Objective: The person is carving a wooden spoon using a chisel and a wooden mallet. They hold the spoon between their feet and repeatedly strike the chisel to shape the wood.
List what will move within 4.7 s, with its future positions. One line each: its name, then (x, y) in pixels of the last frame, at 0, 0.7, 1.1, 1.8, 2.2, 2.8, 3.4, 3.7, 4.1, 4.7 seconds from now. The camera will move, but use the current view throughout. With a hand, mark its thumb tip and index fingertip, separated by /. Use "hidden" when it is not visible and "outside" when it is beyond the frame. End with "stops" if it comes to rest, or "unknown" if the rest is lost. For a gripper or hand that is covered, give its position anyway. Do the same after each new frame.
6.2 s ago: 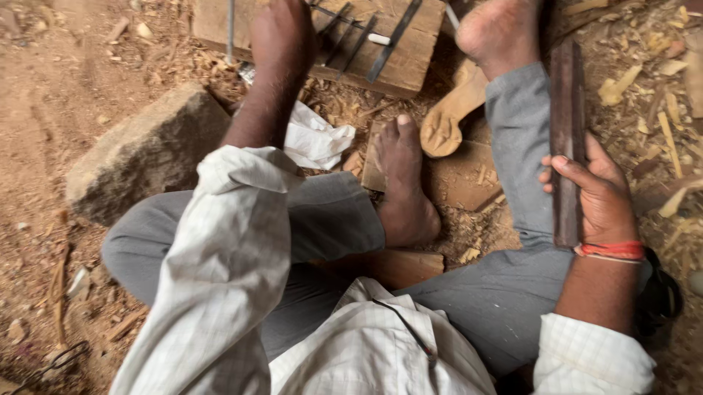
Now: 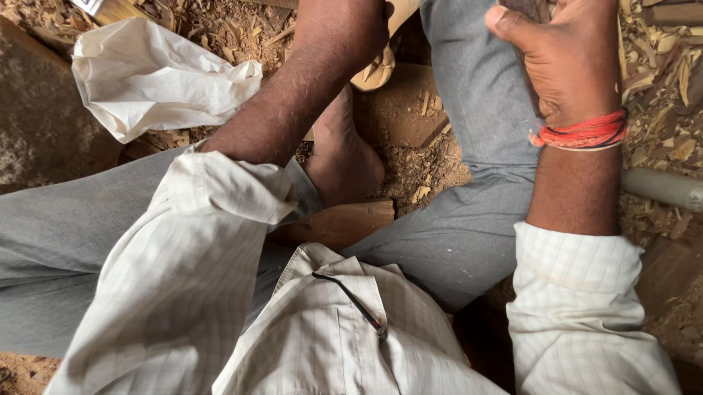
dark wooden mallet bar: (533, 11) (550, 23) (544, 23) (545, 18) (539, 22) (521, 34) (540, 4) (527, 7) (531, 14) (529, 22)
wide flat steel chisel: hidden outside outside outside outside (377, 20) outside outside outside outside
left hand: (384, 13)/(374, 3) outside outside outside outside (372, 28)/(370, 16) outside outside outside outside
right hand: (483, 8)/outside (552, 38)/(530, 30) (548, 39)/(526, 30) (543, 33)/(526, 33) (542, 29)/(523, 27) (508, 26)/(508, 14) (522, 26)/(522, 13) (525, 24)/(515, 30) (529, 28)/(518, 37) (527, 35)/(516, 44)

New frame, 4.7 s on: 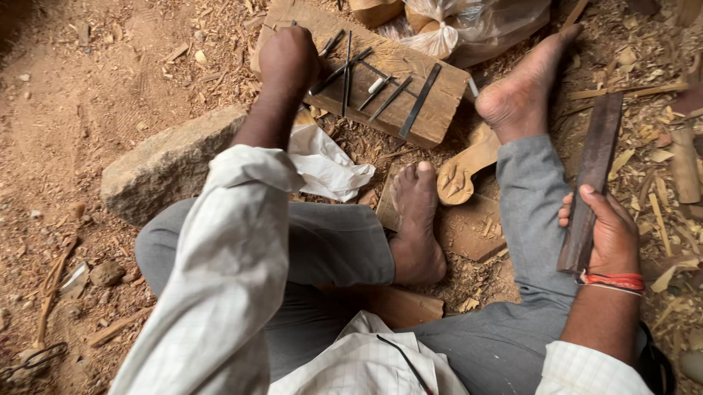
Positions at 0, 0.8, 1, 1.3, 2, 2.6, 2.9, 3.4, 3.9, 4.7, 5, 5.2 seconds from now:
dark wooden mallet bar: (591, 181) (591, 187) (587, 186) (590, 186) (594, 186) (598, 180) (598, 178) (605, 152) (598, 150) (587, 147) (579, 146) (560, 142)
thin steel chisel: (347, 72) (347, 72) (347, 72) (351, 70) (493, 154) (499, 139) (496, 139) hidden hidden hidden hidden hidden
left hand: (308, 54)/(302, 54) (334, 56)/(325, 58) (349, 60)/(335, 65) (349, 67)/(333, 68) (496, 172)/(490, 159) (494, 157)/(495, 143) (487, 152)/(490, 140) (476, 144)/(473, 133) (477, 141)/(480, 132) (469, 144)/(477, 130) stops
right hand: (588, 189)/(579, 193) (587, 193)/(577, 195) (585, 193)/(574, 195) (586, 194)/(576, 196) (580, 196)/(576, 195) (586, 186)/(584, 182) (588, 179)/(590, 167) (580, 159)/(592, 141) (570, 149)/(589, 157) (569, 153)/(590, 166) (573, 154)/(591, 164) (571, 144)/(590, 151)

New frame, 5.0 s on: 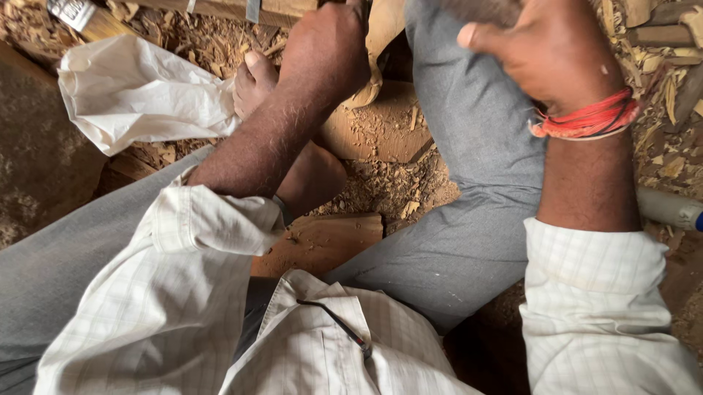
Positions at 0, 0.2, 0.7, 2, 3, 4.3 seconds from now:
dark wooden mallet bar: (483, 10) (458, 10) (509, 5) outside (480, 7) (462, 13)
left hand: (346, 46)/(343, 11) (349, 45)/(346, 17) (353, 49)/(346, 18) (354, 57)/(350, 25) (349, 52)/(346, 21) (356, 58)/(358, 38)
right hand: (478, 25)/(502, 33) (473, 10)/(499, 14) (467, 42)/outside (461, 47)/outside (468, 68)/outside (462, 88)/(495, 4)

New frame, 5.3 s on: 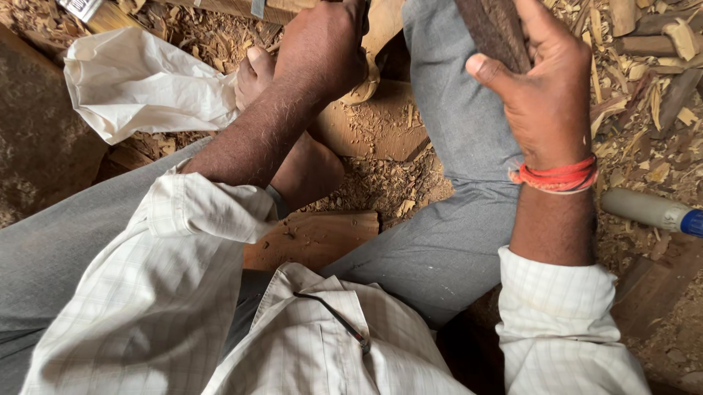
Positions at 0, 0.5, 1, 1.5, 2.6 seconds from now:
dark wooden mallet bar: (489, 24) (478, 25) (479, 31) (466, 34) (478, 38)
thin steel chisel: (361, 20) (363, 23) (364, 27) (366, 30) (359, 34)
right hand: (467, 62)/outside (456, 53)/outside (453, 66)/(465, 7) (468, 86)/(490, 2) (457, 73)/outside

